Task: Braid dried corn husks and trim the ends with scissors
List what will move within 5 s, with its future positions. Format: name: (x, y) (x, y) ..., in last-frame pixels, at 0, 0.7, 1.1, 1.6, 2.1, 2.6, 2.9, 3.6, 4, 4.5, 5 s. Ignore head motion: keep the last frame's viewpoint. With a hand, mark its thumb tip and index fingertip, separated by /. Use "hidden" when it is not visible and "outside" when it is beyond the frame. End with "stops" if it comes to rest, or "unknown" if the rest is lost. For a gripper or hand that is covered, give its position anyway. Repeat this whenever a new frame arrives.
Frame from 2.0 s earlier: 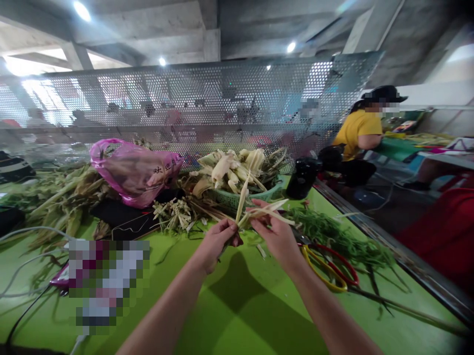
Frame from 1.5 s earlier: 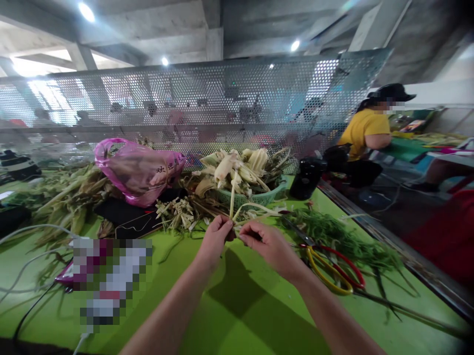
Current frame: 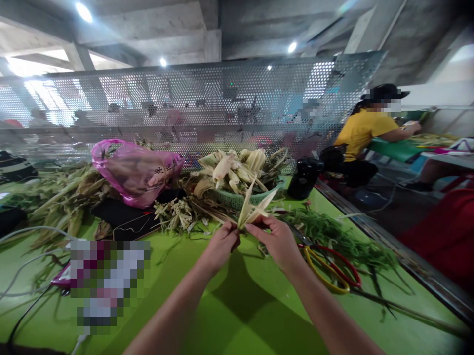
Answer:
small braid of pale corn husks: (243, 220) (240, 224) (239, 222) (239, 222) (243, 223) (244, 224) (244, 226) (246, 232) (234, 222) (233, 221) (236, 225)
left hand: (243, 229)/(239, 235) (243, 227)/(242, 230) (237, 224)/(235, 237) (239, 221)/(237, 230) (243, 224)/(248, 227) (244, 227)/(247, 233) (245, 228)/(249, 237) (257, 246)/(260, 255) (234, 221)/(240, 223) (236, 222)/(238, 224) (247, 229)/(245, 234)
right hand: (245, 225)/(246, 227) (243, 229)/(239, 226) (250, 219)/(250, 217) (252, 221)/(255, 227) (246, 227)/(246, 235) (253, 219)/(249, 217) (254, 225)/(249, 217) (243, 227)/(247, 233) (245, 224)/(246, 223) (244, 228)/(244, 229) (244, 228)/(235, 221)

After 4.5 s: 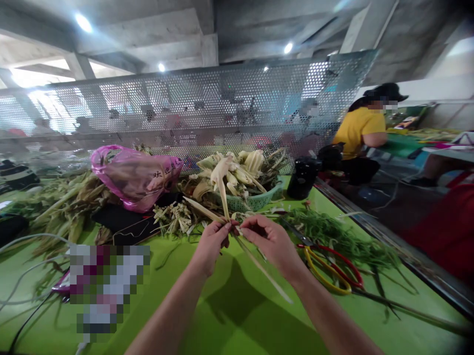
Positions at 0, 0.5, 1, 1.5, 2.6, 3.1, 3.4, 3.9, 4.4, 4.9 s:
small braid of pale corn husks: (230, 224) (234, 227) (239, 228) (233, 227) (230, 224) (239, 221) (231, 220) (233, 224) (238, 227) (242, 227)
left hand: (234, 224)/(236, 226) (245, 232)/(244, 236) (244, 236)/(241, 240) (233, 230)/(237, 223) (235, 225)/(235, 220) (240, 231)/(243, 228) (236, 228)/(235, 225) (235, 230)/(234, 225) (244, 238)/(244, 243) (242, 231)/(241, 242)
right hand: (241, 230)/(241, 231) (242, 230)/(233, 223) (241, 237)/(242, 239) (242, 233)/(244, 234) (238, 233)/(235, 232) (242, 226)/(247, 230) (239, 227)/(239, 230) (246, 224)/(244, 222) (241, 229)/(250, 232) (253, 220)/(263, 223)

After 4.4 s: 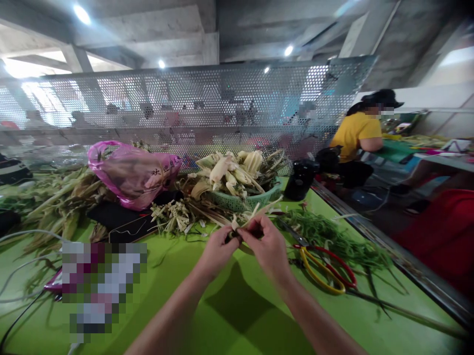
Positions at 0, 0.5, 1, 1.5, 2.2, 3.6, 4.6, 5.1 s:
small braid of pale corn husks: (237, 227) (241, 227) (240, 232) (234, 233) (232, 232) (236, 227) (243, 232) (247, 243)
scissors with red and yellow handles: (320, 260) (320, 260) (320, 260) (320, 260) (320, 260) (320, 260) (319, 266) (302, 272)
left hand: (242, 238)/(242, 242) (241, 230)/(239, 242) (242, 235)/(239, 240) (236, 238)/(237, 238) (239, 237)/(236, 237) (234, 229)/(236, 232) (239, 237)/(243, 240) (243, 246)/(245, 250)
right hand: (240, 229)/(249, 232) (252, 219)/(262, 223) (248, 224)/(247, 225) (246, 232)/(247, 237) (245, 232)/(244, 237) (236, 231)/(245, 233) (307, 270)/(295, 241) (290, 280)/(278, 250)

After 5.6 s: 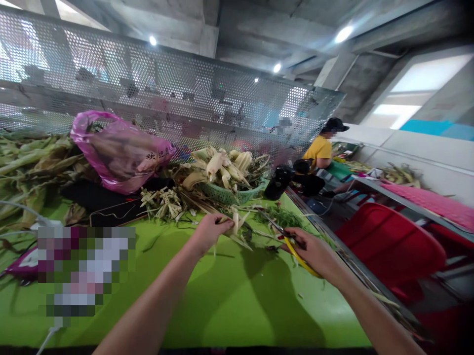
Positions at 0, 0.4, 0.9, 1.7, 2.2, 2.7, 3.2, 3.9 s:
small braid of pale corn husks: (236, 224) (229, 216) (228, 212) (226, 220) (226, 221) (228, 225) (230, 228) (232, 225)
scissors with red and yellow handles: (293, 245) (303, 248) stops
left hand: (236, 223)/(234, 227) (232, 214)/(229, 219) (231, 213)/(228, 218) (223, 211)/(225, 218) (223, 211)/(225, 219) (228, 214)/(230, 222) (233, 218)/(231, 226) (236, 226)/(237, 225)
right hand: (283, 245)/(282, 233) (258, 228)/(253, 225) (232, 216)/(234, 217) (239, 218)/(237, 221) (239, 218)/(236, 220) (239, 221)/(235, 224) (238, 224)/(235, 226) (241, 221)/(232, 218)

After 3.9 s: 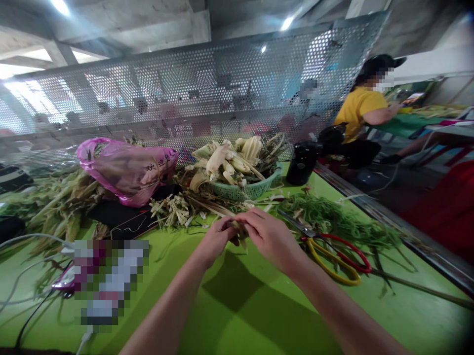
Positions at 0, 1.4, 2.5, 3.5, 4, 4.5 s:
small braid of pale corn husks: (238, 228) (241, 215) (246, 213) (244, 218) (253, 228) (244, 219)
left hand: (242, 229)/(245, 227) (233, 226)/(232, 222) (229, 224)/(230, 227) (242, 228)/(245, 233) (256, 242)/(256, 249) (249, 228)/(249, 231)
right hand: (248, 223)/(237, 220) (253, 208)/(253, 212) (255, 209)/(256, 216) (251, 213)/(255, 219) (247, 213)/(248, 213) (248, 212)/(249, 203)

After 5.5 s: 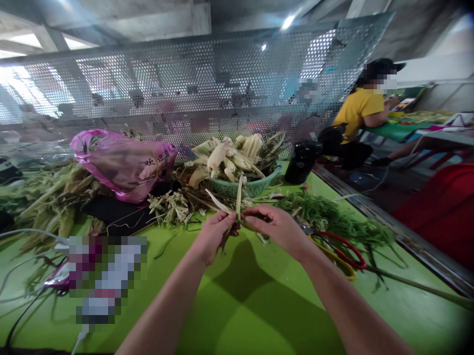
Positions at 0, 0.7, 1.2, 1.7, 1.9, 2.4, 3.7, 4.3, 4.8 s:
small braid of pale corn husks: (237, 214) (247, 219) (244, 221) (230, 213) (228, 212) (233, 212) (237, 216) (242, 215) (247, 219)
left hand: (239, 214)/(241, 220) (245, 220)/(253, 231) (257, 232)/(262, 242) (228, 206)/(233, 202) (226, 206)/(230, 199) (243, 218)/(239, 208) (244, 217)/(239, 220) (243, 215)/(240, 223) (247, 221)/(251, 224)
right hand: (247, 217)/(245, 218) (252, 211)/(260, 222) (244, 219)/(244, 222) (248, 217)/(249, 218) (233, 228)/(241, 228) (242, 221)/(244, 226) (247, 220)/(245, 216) (244, 219)/(240, 216) (249, 213)/(256, 223)

